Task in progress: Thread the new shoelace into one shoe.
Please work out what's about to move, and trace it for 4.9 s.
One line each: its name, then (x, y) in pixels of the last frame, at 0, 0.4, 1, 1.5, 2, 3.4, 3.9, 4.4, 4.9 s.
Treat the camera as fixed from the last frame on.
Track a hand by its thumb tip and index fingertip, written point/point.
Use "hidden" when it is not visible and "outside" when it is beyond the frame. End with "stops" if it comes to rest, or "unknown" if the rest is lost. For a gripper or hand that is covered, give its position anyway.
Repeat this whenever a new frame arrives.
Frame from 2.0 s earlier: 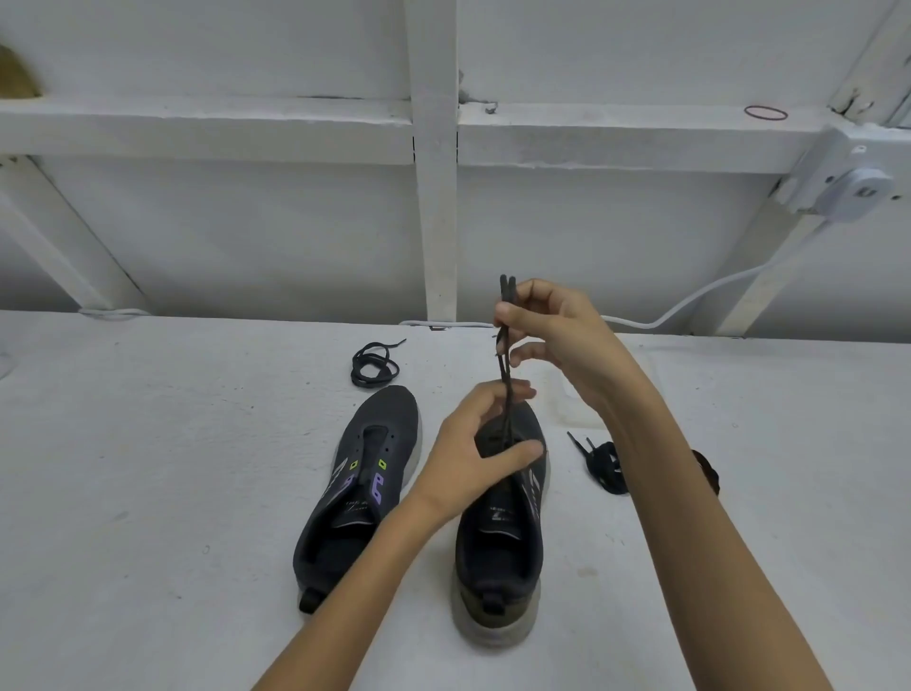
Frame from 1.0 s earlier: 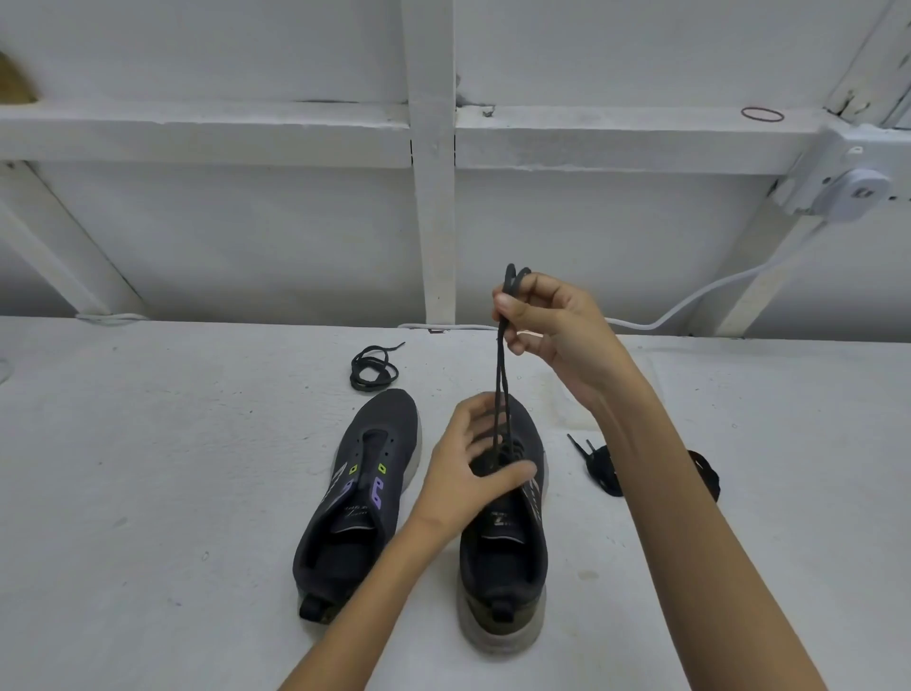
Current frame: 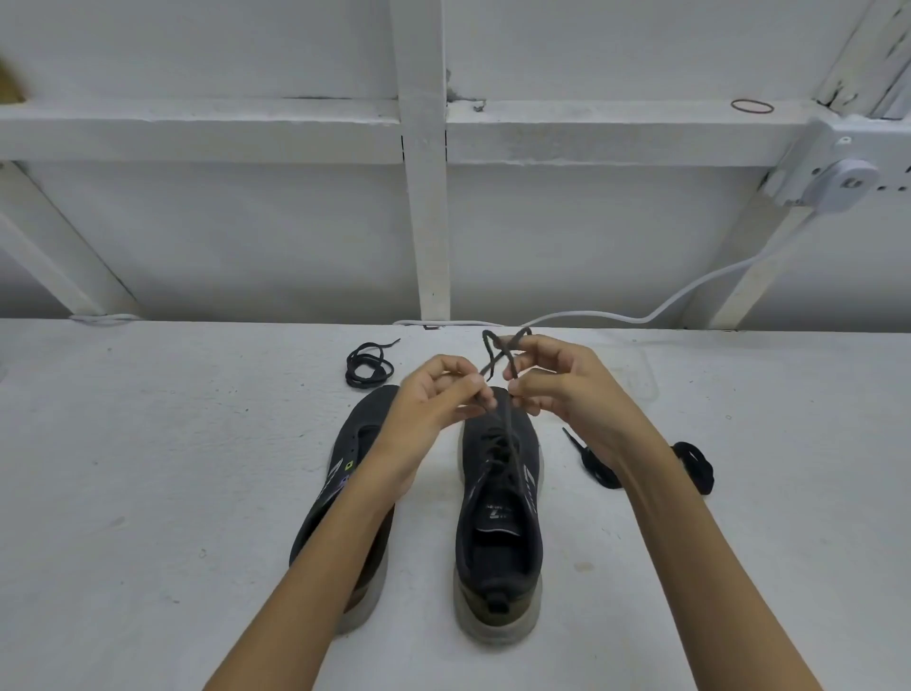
dark grey shoelace: (505, 399) (500, 467) (500, 474) (501, 476) (537, 503) (510, 466) (511, 467) (503, 464) (493, 465)
left hand: (478, 379)/(481, 377) (369, 438)/(373, 418) (504, 408)/(504, 392) (480, 396)/(503, 390) (519, 497)/(520, 484) (518, 482)/(510, 490) (517, 508)/(515, 491) (496, 479)/(492, 485) (456, 479)/(462, 482)
right hand: (514, 389)/(496, 349) (617, 509)/(596, 467) (538, 411)/(527, 394) (556, 425)/(550, 432) (548, 430)/(538, 427) (540, 495)/(538, 503) (520, 493)/(527, 502) (516, 498)/(498, 488) (474, 483)/(484, 498)

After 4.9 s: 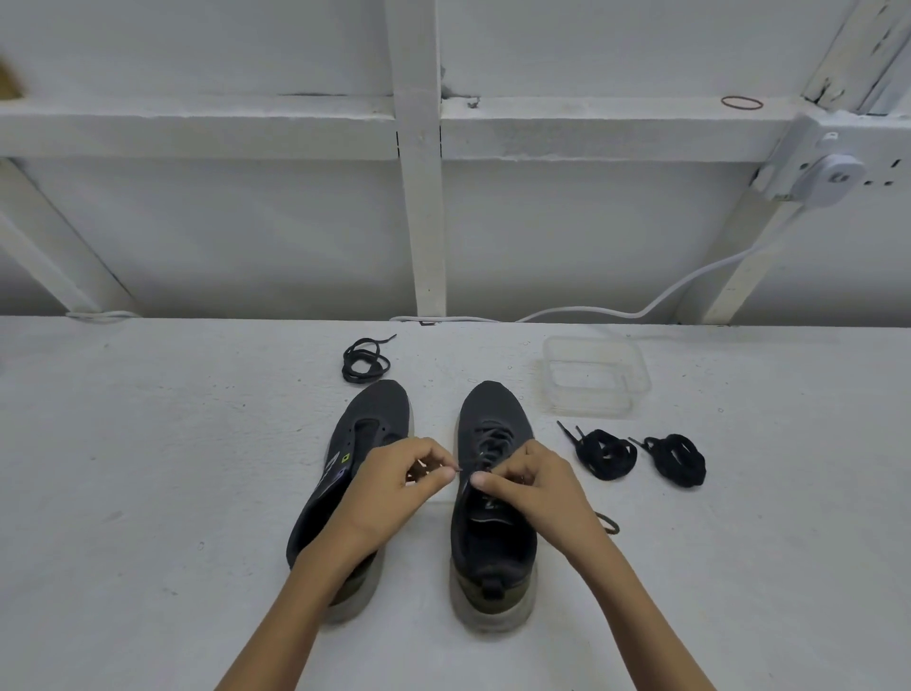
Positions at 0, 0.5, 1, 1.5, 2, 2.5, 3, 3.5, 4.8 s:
dark grey shoelace: (488, 456) (489, 455) (489, 454) (490, 454) (490, 454) (491, 452) (490, 452) (504, 436) (513, 350)
left hand: (452, 470)/(457, 473) (462, 486)/(467, 480) (468, 471)/(473, 472) (471, 482)/(471, 476) (475, 481)/(485, 464) (490, 470)/(485, 474) (502, 474)/(490, 421) (530, 486)/(529, 460) (531, 483)/(529, 466)
right hand: (469, 474)/(479, 488) (482, 484)/(478, 489) (482, 481)/(474, 486) (475, 489)/(471, 482) (476, 483)/(475, 485) (495, 471)/(490, 460) (495, 466)/(489, 461) (511, 385)/(505, 386) (515, 263)/(513, 266)

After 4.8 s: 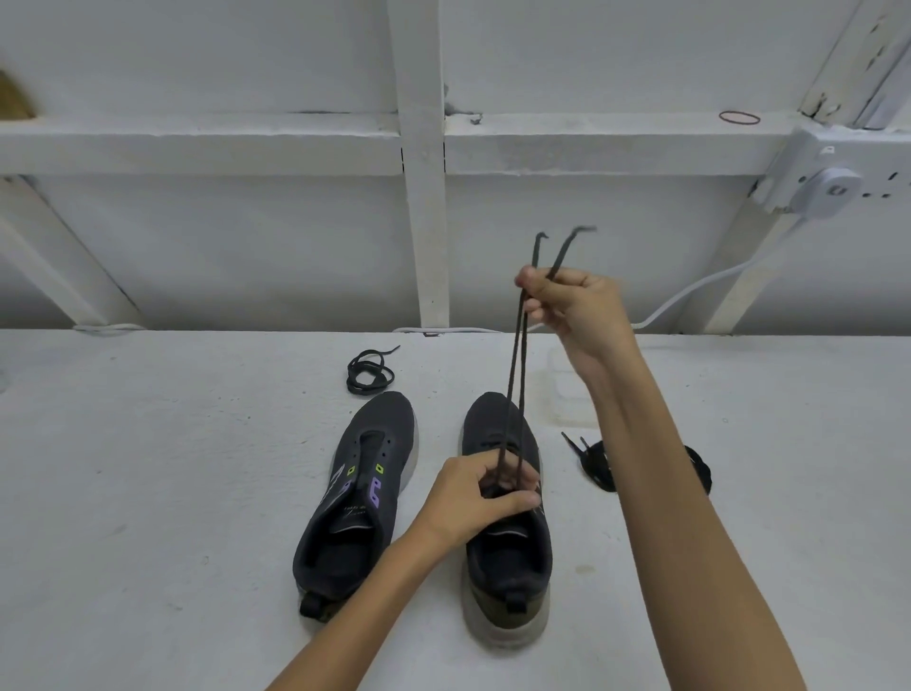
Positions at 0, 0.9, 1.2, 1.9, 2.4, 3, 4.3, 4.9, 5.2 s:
dark grey shoelace: (518, 363) (509, 446) (501, 469) (500, 474) (498, 470) (500, 473) stops
left hand: (537, 496)/(535, 479) (500, 458)/(512, 442) (422, 458)/(431, 415) (486, 450)/(486, 454) (474, 449)/(476, 458) (482, 462)/(479, 467) (491, 471)/(490, 478) (490, 457)/(484, 473) (469, 466)/(470, 480)
right hand: (519, 277)/(518, 280) (517, 457)/(523, 456) (577, 479)/(575, 470) (510, 449)/(513, 455) (523, 454)/(519, 462) (516, 459)/(519, 468) (510, 473)/(514, 480) (514, 465)/(527, 483) (530, 463)/(537, 481)

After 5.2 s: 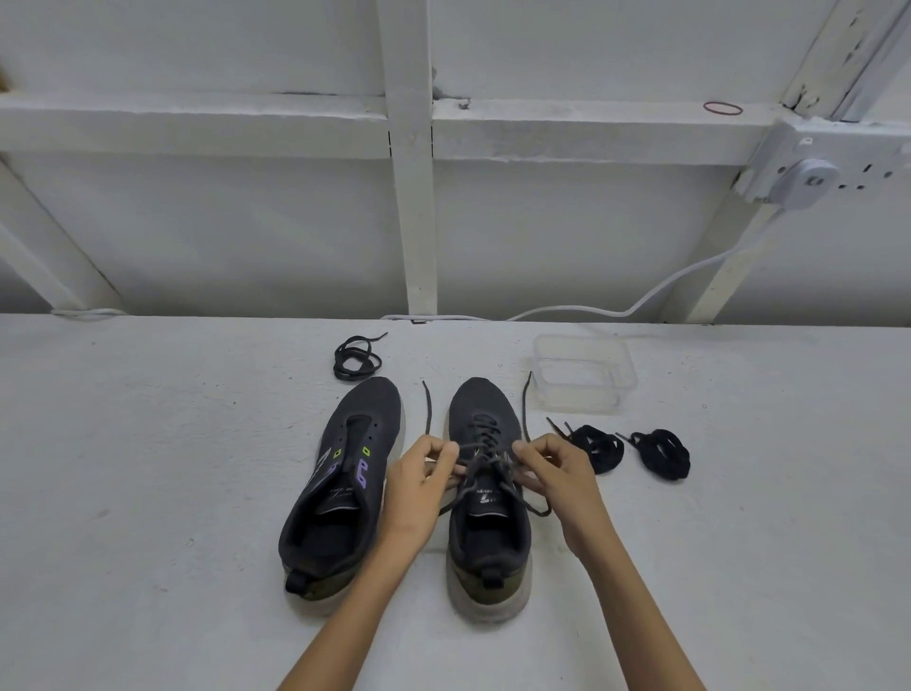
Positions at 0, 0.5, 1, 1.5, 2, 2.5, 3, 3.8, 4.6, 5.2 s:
dark grey shoelace: (487, 459) (486, 456) (490, 460) (491, 463) (493, 445) (496, 426) (487, 385) (501, 357) (489, 368) (494, 376)
left hand: (455, 448)/(456, 461) (477, 458)/(477, 461) (483, 446)/(468, 476) (463, 451)/(459, 467) (502, 408)/(504, 399) (538, 492)/(461, 405) (535, 495)/(483, 429) (495, 348)/(507, 354) (494, 316)/(489, 307) (479, 340)/(478, 340)
right hand: (514, 445)/(521, 463) (493, 461)/(495, 468) (509, 453)/(514, 469) (520, 453)/(530, 477) (482, 463)/(479, 440) (480, 402)/(492, 411) (475, 338)/(484, 343) (518, 304)/(530, 293) (499, 333)/(505, 326) (502, 337)/(494, 350)

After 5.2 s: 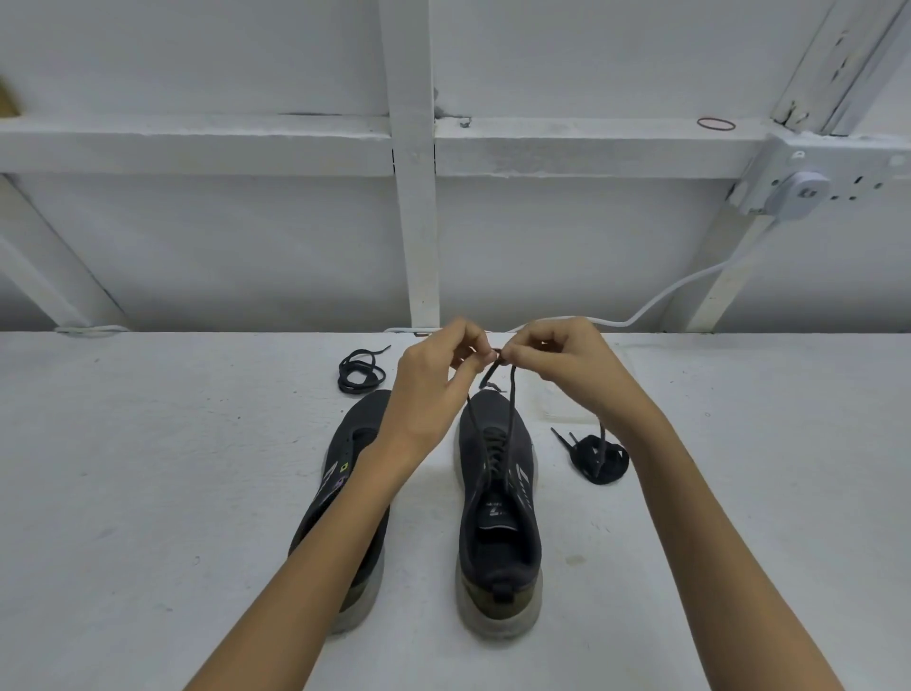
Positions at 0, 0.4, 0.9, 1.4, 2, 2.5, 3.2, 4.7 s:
dark grey shoelace: (501, 388) (505, 388) (503, 395) (497, 436) (498, 473) (497, 482) (502, 476) (495, 467)
left hand: (486, 352)/(485, 353) (479, 338)/(482, 364) (502, 369)/(496, 348) (398, 384)/(407, 390) (472, 481)/(482, 446) (464, 485)/(457, 498) (449, 426)/(480, 437) (496, 442)/(492, 427)
right hand: (508, 349)/(501, 362) (524, 340)/(513, 353) (508, 344)/(497, 358) (598, 427)/(592, 406) (512, 498)/(510, 476) (535, 482)/(536, 491) (568, 458)/(559, 472) (498, 453)/(495, 428)

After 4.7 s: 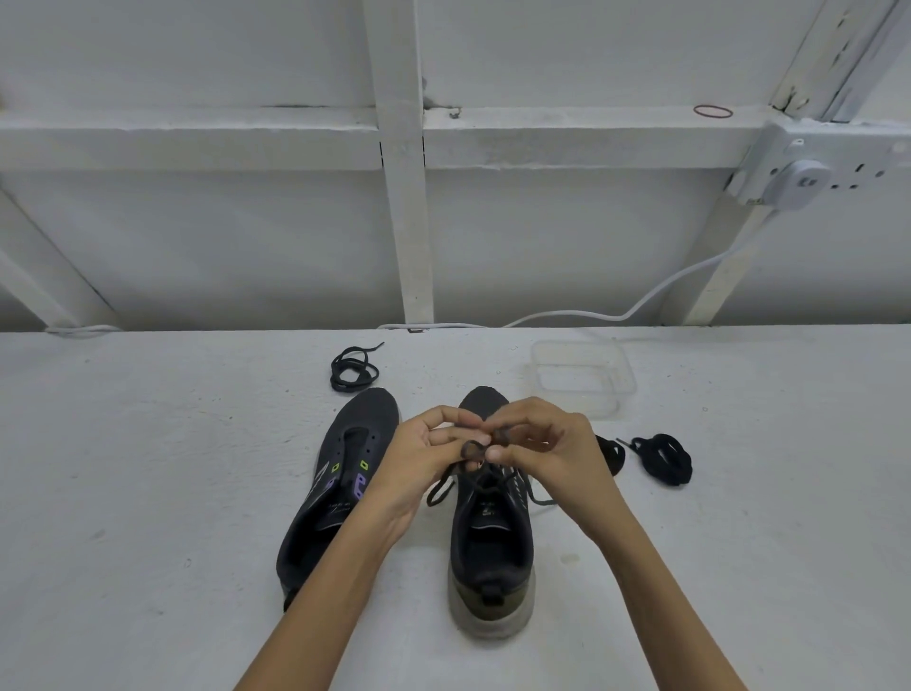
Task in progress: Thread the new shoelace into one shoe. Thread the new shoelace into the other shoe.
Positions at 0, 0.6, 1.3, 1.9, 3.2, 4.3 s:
dark grey shoelace: (485, 467) (490, 465) (495, 460) (492, 479) (473, 482) (473, 482)
left hand: (487, 442)/(483, 426) (485, 452)/(499, 444) (480, 444)/(483, 434) (408, 477)/(411, 479) (384, 436)/(393, 402) (354, 381)/(350, 365)
right hand: (489, 453)/(485, 428) (495, 448)/(490, 445) (503, 444)/(495, 451) (577, 484)/(572, 488) (494, 395)/(492, 363) (380, 352)/(375, 351)

